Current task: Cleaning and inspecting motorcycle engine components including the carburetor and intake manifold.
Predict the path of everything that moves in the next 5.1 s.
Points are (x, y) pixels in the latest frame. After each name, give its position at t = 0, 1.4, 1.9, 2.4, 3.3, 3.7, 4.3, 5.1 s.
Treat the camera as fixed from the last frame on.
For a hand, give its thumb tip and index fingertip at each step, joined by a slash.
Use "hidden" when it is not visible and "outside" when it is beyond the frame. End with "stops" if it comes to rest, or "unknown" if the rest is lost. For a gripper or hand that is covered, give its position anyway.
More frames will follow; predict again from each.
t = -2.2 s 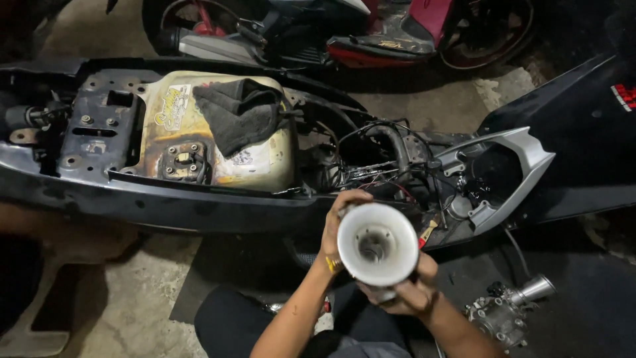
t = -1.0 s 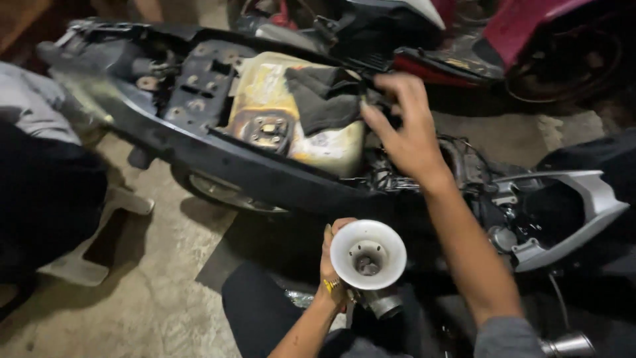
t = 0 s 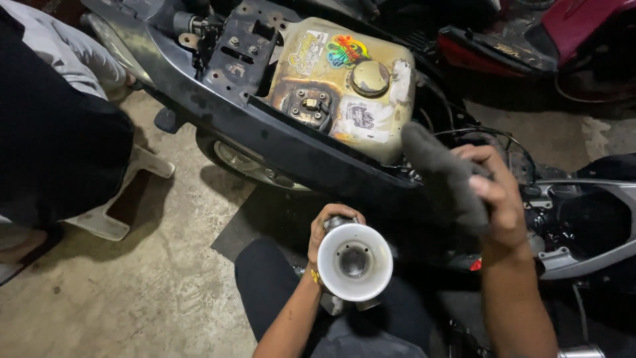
carburetor with wide bell mouth and manifold: (353, 263) (383, 288) (456, 306) (514, 324) (480, 324) (469, 317) (466, 316) (463, 313)
dark gray cleaning rag: (444, 179) (418, 175) (595, 253) (615, 345) (530, 357) (491, 353) outside (484, 357)
left hand: (320, 223)/(357, 218) (383, 247)/(406, 262) (459, 262)/(482, 287) (501, 275)/(519, 290) (490, 282)/(500, 287) (491, 303)/(490, 293) (485, 299)/(483, 290) (489, 309)/(484, 294)
right hand: (475, 185)/(456, 161) (429, 189)/(435, 162) (630, 276)/(634, 250) outside outside/(541, 344) outside/(479, 345) outside/(495, 350) (478, 353)/(500, 341)

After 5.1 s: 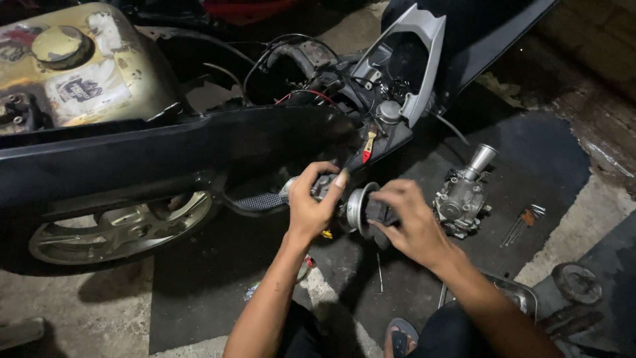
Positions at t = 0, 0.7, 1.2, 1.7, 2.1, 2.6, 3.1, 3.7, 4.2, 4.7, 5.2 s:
carburetor with wide bell mouth and manifold: (336, 199) (336, 201) (346, 206) (336, 204) (339, 204) (348, 208) (336, 202) (338, 203) (354, 215) (329, 206) (335, 213)
dark gray cleaning rag: (379, 217) (375, 216) (386, 232) (379, 220) (379, 219) (400, 234) (384, 223) (383, 217) (405, 230) (379, 220) (386, 213)
left hand: (345, 178)/(338, 172) (346, 180)/(340, 177) (368, 209)/(362, 194) (342, 185)/(342, 179) (354, 190)/(349, 183) (373, 216)/(358, 206) (348, 185)/(341, 180) (353, 191)/(343, 185) (386, 236)/(370, 211) (337, 190)/(330, 183) (353, 205)/(341, 197)
right hand: (373, 218)/(372, 194) (380, 217)/(366, 198) (373, 208)/(362, 202) (380, 226)/(371, 209) (378, 215)/(370, 210) (376, 208)/(363, 214) (376, 241)/(367, 196) (377, 224)/(377, 194) (390, 209)/(377, 216) (383, 232)/(372, 203) (370, 225)/(371, 221)

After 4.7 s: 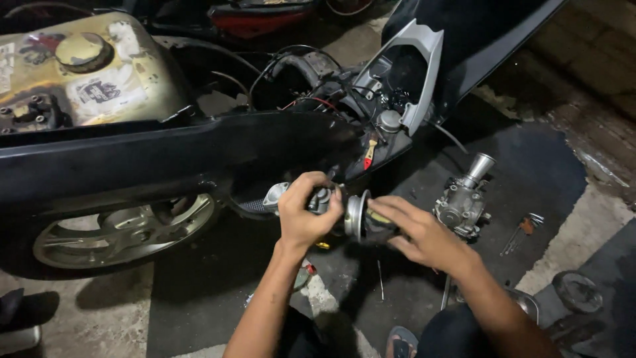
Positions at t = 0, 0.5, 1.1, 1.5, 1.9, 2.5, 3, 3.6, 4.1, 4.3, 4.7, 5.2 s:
carburetor with wide bell mouth and manifold: (330, 208) (336, 214) (326, 205) (330, 207) (344, 213) (337, 206) (345, 211) (332, 200) (339, 196) (339, 200) (344, 204) (357, 211)
dark gray cleaning rag: (379, 223) (386, 217) (380, 219) (378, 220) (393, 232) (385, 223) (387, 229) (438, 194) (441, 203) (419, 213) (411, 218) (395, 230)
left hand: (338, 192)/(331, 186) (353, 206)/(342, 198) (328, 189)/(322, 185) (341, 191)/(333, 186) (367, 213)/(350, 199) (347, 187)/(338, 183) (361, 201)/(348, 194) (336, 185)/(327, 178) (324, 166)/(321, 167) (340, 178)/(334, 173) (365, 198)/(353, 186) (380, 229)/(350, 182)
right hand: (382, 235)/(371, 206) (370, 228)/(371, 225) (370, 251)/(369, 191) (373, 227)/(370, 202) (376, 208)/(379, 225) (381, 225)/(375, 203) (373, 219)/(377, 232) (468, 189)/(458, 184) (443, 197)/(443, 168) (415, 203)/(408, 177) (406, 209)/(402, 182) (371, 253)/(372, 196)

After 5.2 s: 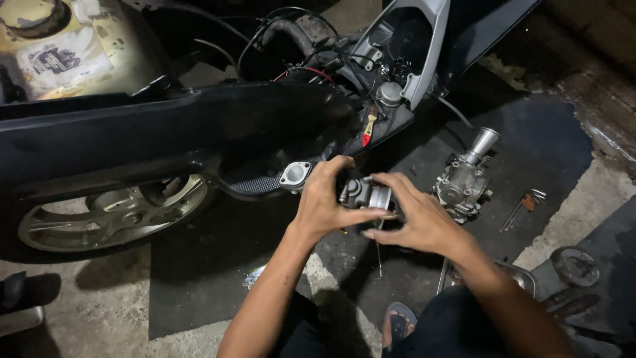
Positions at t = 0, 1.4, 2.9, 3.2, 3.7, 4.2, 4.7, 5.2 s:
carburetor with wide bell mouth and manifold: (358, 193) (371, 188) (361, 182) (360, 178) (360, 164) (360, 163) (351, 154) hidden
dark gray cleaning rag: (396, 212) (422, 197) (423, 196) (421, 196) (443, 171) (441, 168) (450, 97) (103, 18)
left hand: (382, 212)/(351, 162) (347, 223)/(354, 143) (361, 217)/(343, 180) (358, 211)/(345, 188) (366, 199)/(333, 146) (358, 191)/(335, 144) (351, 185)/(322, 141) (353, 181)/(337, 146)
right hand: (372, 236)/(374, 177) (392, 218)/(397, 170) (403, 209)/(402, 156) (405, 196)/(404, 157) (468, 147)/(461, 145) (480, 137)/(462, 158) (457, 102)/(475, 49) (120, 41)/outside

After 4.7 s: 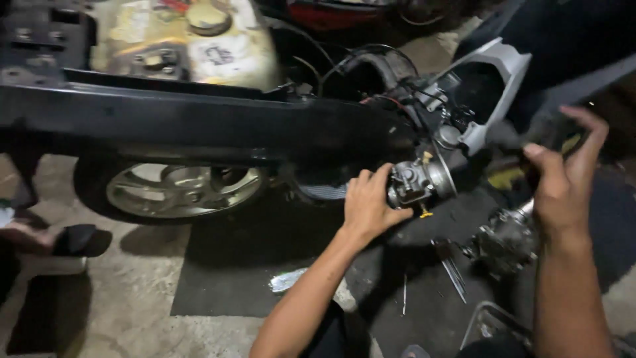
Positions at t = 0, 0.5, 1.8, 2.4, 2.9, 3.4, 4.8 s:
carburetor with wide bell mouth and manifold: (413, 183) hidden (418, 179) (457, 199) (439, 212) (427, 204) (425, 192)
dark gray cleaning rag: (527, 149) (259, 34) (201, 53) stops
left hand: (406, 211)/(389, 165) (410, 208)/(401, 173) (419, 210)/(393, 166) (450, 243)/(423, 182) (457, 249)/(432, 187) (436, 231)/(427, 193) (420, 217)/(399, 170)
right hand: (537, 155)/(566, 111) (280, 54)/outside (453, 176)/(451, 153) (490, 172)/(455, 175) (451, 189)/(442, 184) (458, 192)/(452, 180) (460, 208)/(455, 173)

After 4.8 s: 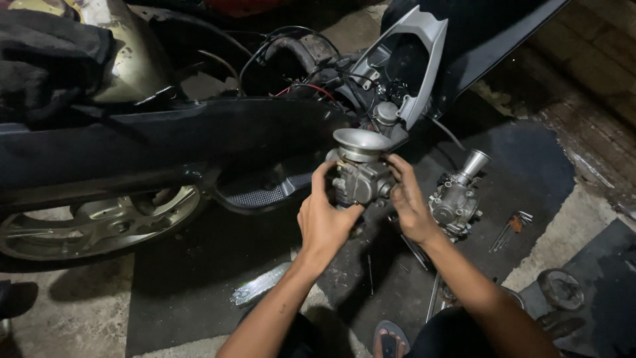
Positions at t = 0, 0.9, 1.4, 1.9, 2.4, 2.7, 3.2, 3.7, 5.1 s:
long hex key set in dark red holder: (414, 251) (414, 251) (414, 251) (414, 251) (414, 251) (408, 235) (405, 244) stops
left hand: (359, 206)/(331, 162) (372, 209)/(357, 180) (377, 215)/(358, 171) (375, 215)/(357, 190) (382, 216)/(361, 190) (378, 212)/(358, 187) (376, 212)/(356, 187) (375, 216)/(356, 185) (373, 216)/(354, 181)
right hand: (395, 189)/(387, 153) (393, 173)/(379, 158) (389, 177)/(384, 164) (432, 216)/(431, 209) (425, 269)/(425, 266) (411, 264)/(417, 249) (400, 260)/(408, 256) (400, 244)/(405, 236) (401, 239)/(402, 224)

